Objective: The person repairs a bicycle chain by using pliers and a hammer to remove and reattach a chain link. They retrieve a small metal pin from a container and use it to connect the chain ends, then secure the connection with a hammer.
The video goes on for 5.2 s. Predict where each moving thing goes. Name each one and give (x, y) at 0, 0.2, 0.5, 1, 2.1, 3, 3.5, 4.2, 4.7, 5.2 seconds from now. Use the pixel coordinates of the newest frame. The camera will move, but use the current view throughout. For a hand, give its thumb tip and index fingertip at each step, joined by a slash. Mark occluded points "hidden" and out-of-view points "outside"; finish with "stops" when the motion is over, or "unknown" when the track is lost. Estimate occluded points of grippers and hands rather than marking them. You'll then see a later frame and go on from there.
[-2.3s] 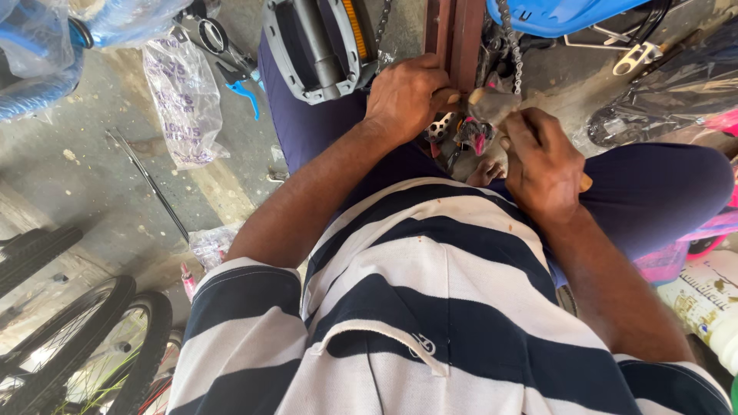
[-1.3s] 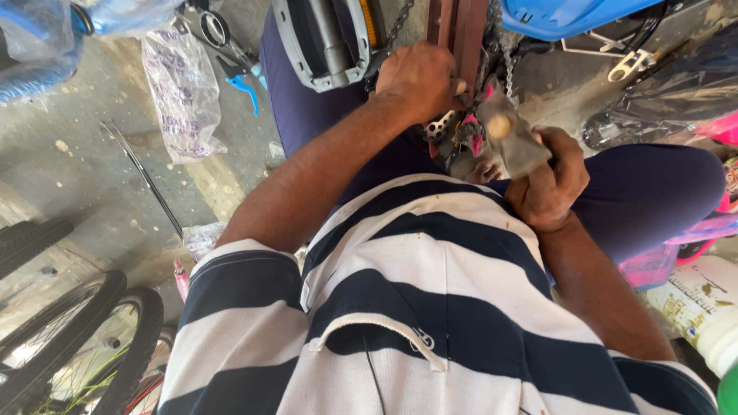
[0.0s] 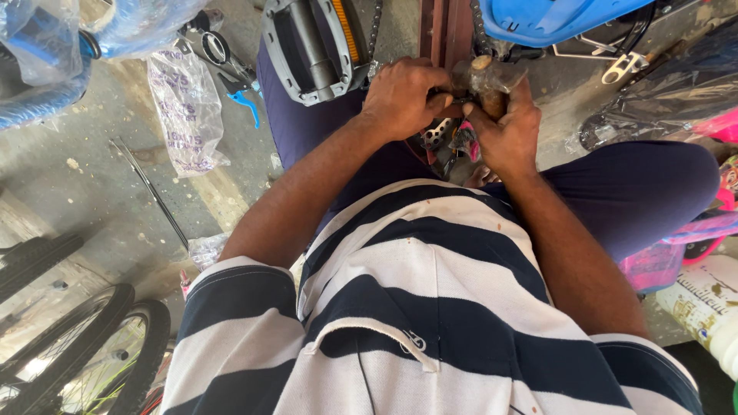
short wooden-handled hammer: (491, 90) (492, 94) (492, 95) (492, 97) (510, 135) (558, 111) (589, 98) stops
bicycle chain: (457, 101) (459, 105) (460, 105) (459, 107) (456, 105) (458, 91) (473, 100) (468, 93) (474, 86) (489, 80)
left hand: (447, 100)/(443, 92) (450, 101)/(445, 92) (452, 103)/(443, 94) (448, 95)/(445, 90) (448, 95)/(443, 90) (444, 106)/(455, 92) (469, 105)/(468, 82) (459, 100)/(462, 78) (465, 97)/(467, 77) (475, 78)/(480, 59)
right hand: (469, 106)/(492, 73) (471, 110)/(492, 76) (468, 108)/(490, 78) (470, 110)/(493, 77) (490, 135)/(503, 123) (514, 119)/(512, 112) (483, 108)/(484, 94) (479, 97)/(486, 94) (472, 105)/(470, 94) (505, 99)/(507, 89)

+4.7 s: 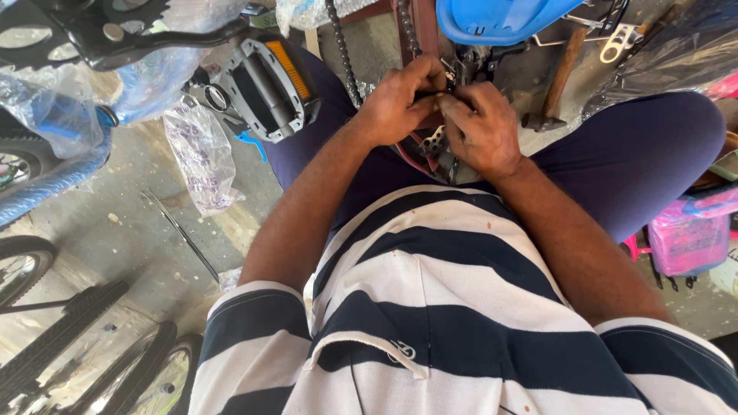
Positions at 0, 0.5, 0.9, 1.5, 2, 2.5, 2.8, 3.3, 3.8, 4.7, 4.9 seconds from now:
bicycle chain: (445, 90) (457, 82) (459, 76) (455, 93) (446, 99) (452, 102) stops
left hand: (440, 101)/(437, 83) (443, 83)/(444, 65) (447, 91)/(452, 70) (432, 92)/(444, 78) (433, 100)/(444, 89) (442, 103)/(438, 89) (444, 108)/(435, 93) (442, 115)/(439, 107) (443, 109)/(446, 97) (442, 115)/(444, 100) (445, 112)/(446, 94)
right hand: (447, 108)/(441, 100) (477, 96)/(476, 87) (459, 90)/(466, 77) (479, 94)/(488, 90) (447, 114)/(456, 94) (456, 108)/(466, 96) (452, 111)/(457, 102) (456, 114)/(465, 103) (453, 116)/(461, 104) (454, 115)/(457, 109) (462, 108)/(466, 105)

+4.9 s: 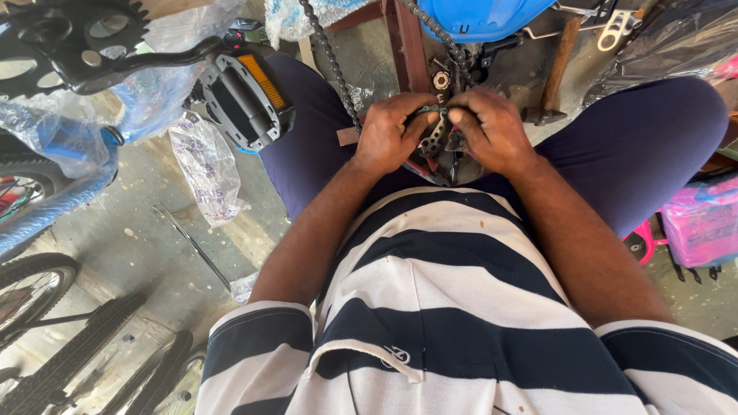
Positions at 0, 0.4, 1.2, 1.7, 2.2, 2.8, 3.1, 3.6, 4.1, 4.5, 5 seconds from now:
bicycle chain: (442, 110) (443, 107) (428, 116) (431, 116) (436, 116) (395, 72) (382, 103) (375, 119) (383, 125) (401, 134) (429, 131)
red-handled pliers: hidden hidden hidden hidden hidden (553, 94) (453, 108) (447, 120) (451, 126) (475, 130) (589, 115)
left hand: (436, 116)/(435, 98) (439, 117)/(437, 103) (429, 122)/(424, 106) (437, 116)/(435, 99) (437, 121)/(436, 107) (397, 86)/(407, 65) (380, 120)/(383, 95) (371, 133)/(378, 114) (378, 139)/(379, 122) (392, 150)/(390, 133) (424, 148)/(422, 132)
right hand: (453, 111)/(457, 107) (467, 101)/(471, 91) (522, 87)/(513, 79) (423, 172)/(415, 167) (448, 193)/(445, 187) (529, 159)/(520, 117) (470, 146)/(469, 97) (466, 158)/(460, 110) (477, 149)/(465, 128) (502, 157)/(497, 141) (614, 150)/(599, 121)

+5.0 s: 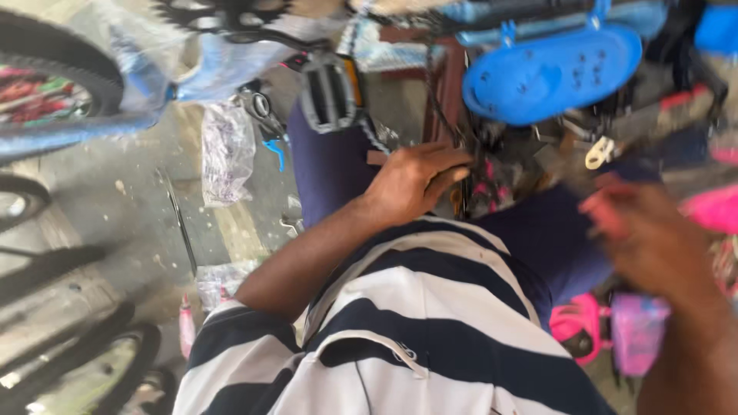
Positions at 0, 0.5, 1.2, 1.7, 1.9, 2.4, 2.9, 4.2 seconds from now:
bicycle chain: (470, 164) (413, 138) (439, 131) (451, 138) (454, 137) (454, 140) (462, 140) (460, 122)
red-handled pliers: (597, 203) hidden hidden hidden (541, 263) stops
grey-green sharpening stone: (703, 280) (703, 280) (659, 293) (634, 301) (625, 304) (521, 284) stops
yellow glue tube: hidden hidden hidden hidden (651, 294) (651, 294) (655, 307) (501, 292)
left hand: (461, 177)/(464, 163) (433, 148)/(427, 139) (448, 141)/(446, 133) (458, 148)/(457, 139) (461, 145)/(461, 136) (463, 145)/(461, 136) (469, 146)/(466, 139) (473, 135)/(459, 124)
right hand: (609, 241)/(603, 212) (526, 253)/(527, 246) (628, 302)/(652, 310) (618, 308)/(631, 317) (599, 314)/(616, 327) (621, 299)/(631, 294) (627, 322)/(639, 328) (591, 302)/(595, 299)

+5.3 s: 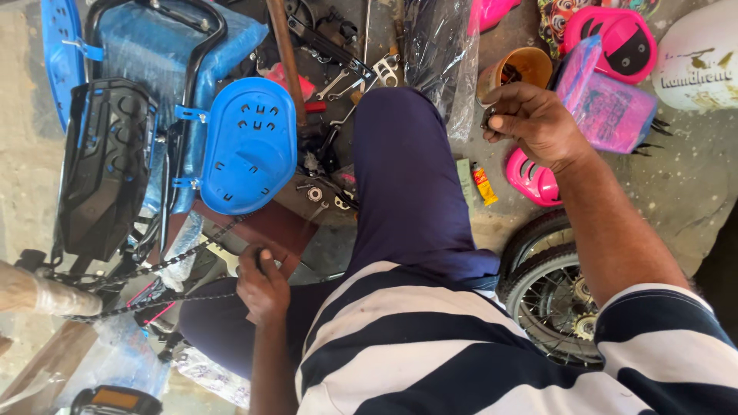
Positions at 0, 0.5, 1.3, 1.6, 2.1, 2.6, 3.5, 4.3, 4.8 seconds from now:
orange round container: (517, 75) (517, 75) (517, 75) (517, 75) (517, 75) (486, 84) (480, 75) stops
right hand: (494, 121)/(489, 103) (489, 114)/(485, 108) (539, 53)/(533, 48) (515, 90)/(506, 82) (532, 75)/(534, 73) (496, 105)/(501, 99) (468, 112)/(469, 110) (467, 111)/(470, 101) (488, 113)/(489, 105)

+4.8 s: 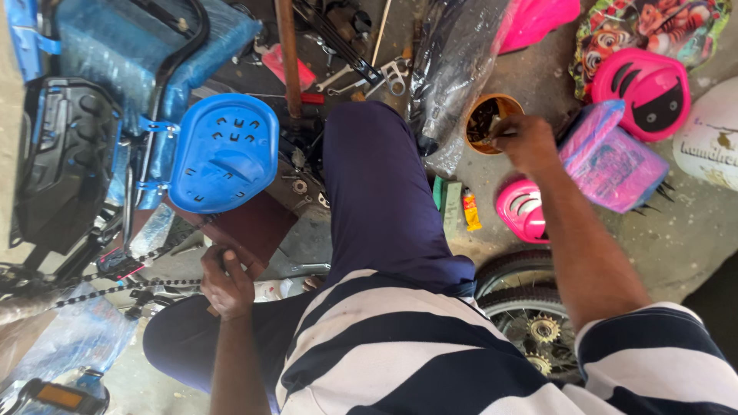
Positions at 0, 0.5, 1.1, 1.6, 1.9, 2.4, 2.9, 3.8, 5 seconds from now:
bicycle chain: (221, 258) (220, 251) (225, 271) (254, 304) (255, 290) (231, 281) (235, 276) (241, 270) (226, 277)
orange round container: (494, 123) (494, 123) (494, 123) (494, 123) (494, 123) (494, 123) (503, 117) (526, 104) (526, 104)
small metal chain link pin: (494, 136) (497, 145) (407, 170) (266, 293) (260, 287) (241, 272) (246, 266) (250, 258) hidden
left hand: (230, 250)/(223, 247) (228, 246)/(222, 243) (227, 277)/(214, 268) (258, 314)/(242, 303) (254, 298)/(246, 288) (236, 279)/(232, 279) (239, 275)/(233, 275) (250, 264)/(239, 267) (233, 270)/(218, 273)
right hand: (495, 143)/(498, 134) (503, 142)/(511, 122) (415, 170)/(407, 169) (264, 294)/(265, 286) (269, 291)/(263, 275) (400, 212)/(402, 207) (492, 150)/(490, 149) (519, 99)/(513, 93) (571, 112)/(579, 110)

